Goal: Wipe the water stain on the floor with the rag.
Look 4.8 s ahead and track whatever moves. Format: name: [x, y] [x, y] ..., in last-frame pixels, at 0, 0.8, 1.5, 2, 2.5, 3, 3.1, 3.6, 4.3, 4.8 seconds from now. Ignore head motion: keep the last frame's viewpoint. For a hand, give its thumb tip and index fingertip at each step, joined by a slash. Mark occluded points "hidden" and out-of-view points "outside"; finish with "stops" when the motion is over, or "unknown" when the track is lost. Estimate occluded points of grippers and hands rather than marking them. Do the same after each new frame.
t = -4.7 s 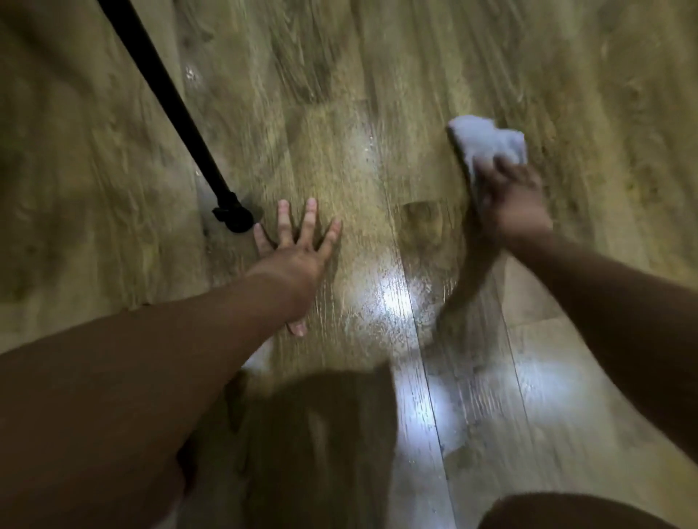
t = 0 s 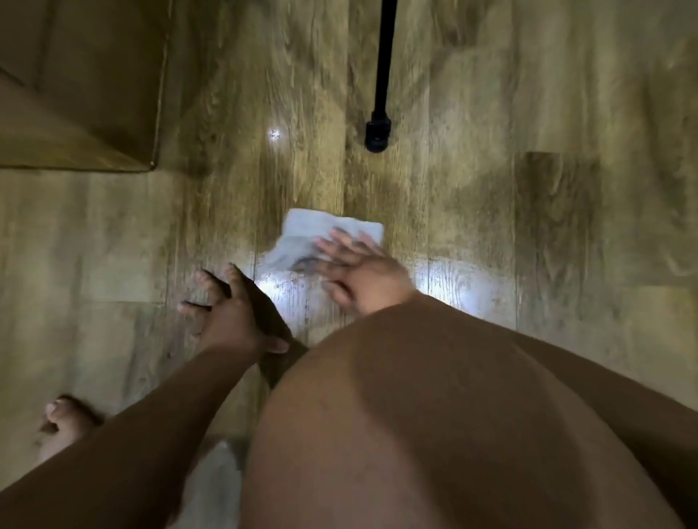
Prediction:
light gray rag: [322, 238] [377, 206] [248, 169] [400, 179] [275, 161] [424, 82] [391, 103] [338, 189] [574, 168] [568, 154]
left hand: [266, 329]/[233, 270] [331, 287]/[276, 214] [335, 298]/[278, 221] [338, 299]/[282, 221] [338, 298]/[276, 219] [340, 300]/[281, 218] [337, 299]/[280, 217] [339, 297]/[277, 215] [385, 207]/[358, 165] [429, 165]/[463, 130]
right hand: [361, 285]/[342, 259] [413, 251]/[393, 222] [253, 201]/[244, 191] [361, 228]/[359, 211] [285, 199]/[274, 191] [412, 136]/[404, 110] [400, 151]/[384, 124] [331, 230]/[323, 191] [522, 201]/[551, 165] [545, 207]/[552, 150]

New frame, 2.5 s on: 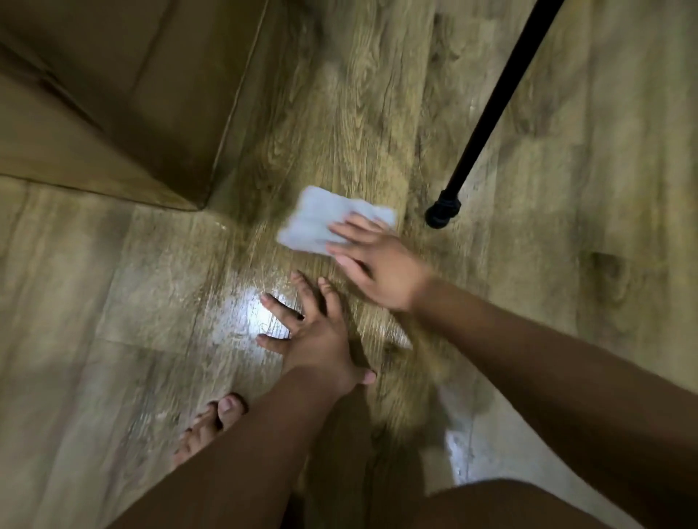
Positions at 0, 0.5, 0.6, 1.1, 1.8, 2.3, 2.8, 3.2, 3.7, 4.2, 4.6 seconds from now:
light gray rag: [333, 222] [497, 168] [458, 181] [393, 260] [643, 276] [641, 263] [641, 204] [633, 191] outside [571, 223] outside
left hand: [373, 377]/[318, 279] [374, 378]/[323, 278] [372, 376]/[323, 277] [374, 375]/[320, 275] [453, 299]/[424, 245] [499, 257]/[536, 223] [475, 259]/[552, 168] [479, 262]/[548, 171] [518, 250]/[551, 179] [614, 160]/[583, 74] [645, 155]/[588, 64]
right hand: [337, 265]/[324, 251] [478, 218]/[469, 188] [461, 229]/[445, 198] [380, 304]/[375, 259] [584, 301]/[615, 267] [612, 315]/[623, 255] [593, 252]/[614, 204] [622, 231]/[613, 187] [675, 9]/[674, 1] [614, 220]/[581, 215] [672, 35]/outside

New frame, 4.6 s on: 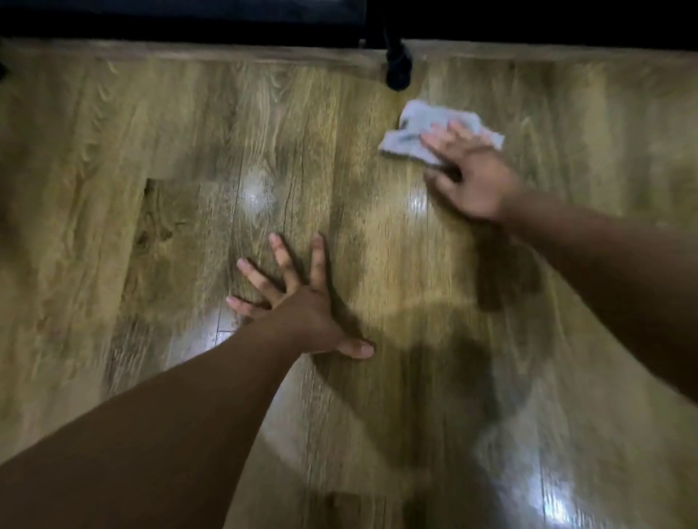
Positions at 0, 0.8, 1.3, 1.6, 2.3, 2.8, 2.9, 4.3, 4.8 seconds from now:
light gray rag: [436, 133] [514, 244] [514, 352] [553, 220] outside [580, 108] [572, 105] outside outside
left hand: [377, 361]/[318, 234] [379, 358]/[314, 227] [381, 362]/[319, 231] [381, 360]/[317, 230] [413, 365]/[395, 232] [416, 374]/[399, 233] [415, 375]/[398, 232] [424, 366]/[415, 236] [555, 434]/[596, 309]
right hand: [434, 172]/[432, 130] [483, 290]/[480, 250] [447, 429]/[449, 356] [523, 260]/[523, 212] outside/[512, 515] [562, 114]/[558, 115] [559, 113]/[551, 119] outside/[688, 486] outside

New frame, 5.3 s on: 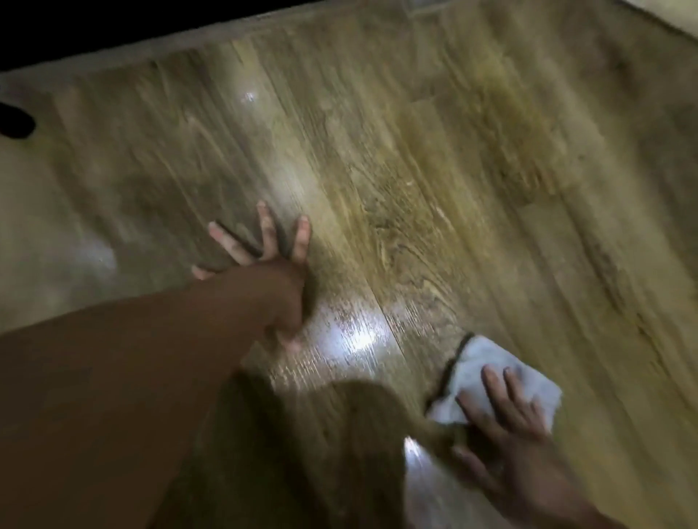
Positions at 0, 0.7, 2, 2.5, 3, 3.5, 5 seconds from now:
light gray rag: [496, 387] [311, 43] [541, 427] [523, 442] [618, 479] [466, 164] [688, 453]
left hand: [304, 338]/[301, 206] [309, 345]/[302, 210] [317, 356]/[305, 213] [309, 359]/[311, 208] [366, 290]/[331, 158] [383, 276]/[321, 158] [481, 318]/[452, 247]
right hand: [443, 408]/[445, 368] [299, 80]/[282, 54] [441, 415]/[465, 378] [481, 484]/[496, 432] [547, 477]/[558, 431] [409, 198]/[419, 166] [640, 456]/[634, 421]

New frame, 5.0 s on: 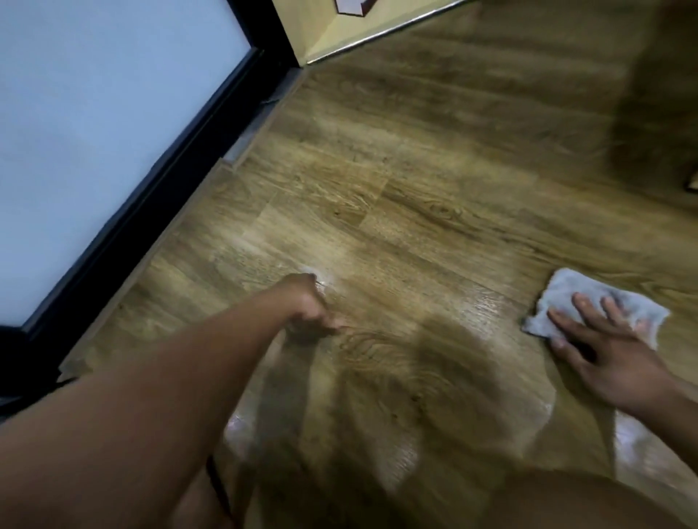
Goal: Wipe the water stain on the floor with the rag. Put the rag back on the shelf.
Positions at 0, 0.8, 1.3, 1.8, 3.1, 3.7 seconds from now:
light gray rag: [594, 313] [362, 199] [310, 169] [539, 257] hidden hidden
left hand: [340, 327]/[315, 290] [318, 311]/[274, 266] [323, 311]/[279, 268] [312, 324]/[274, 270] unknown
right hand: [555, 341]/[549, 313] [320, 232]/[334, 210] [309, 197]/[300, 185] [525, 276]/[528, 260] unknown

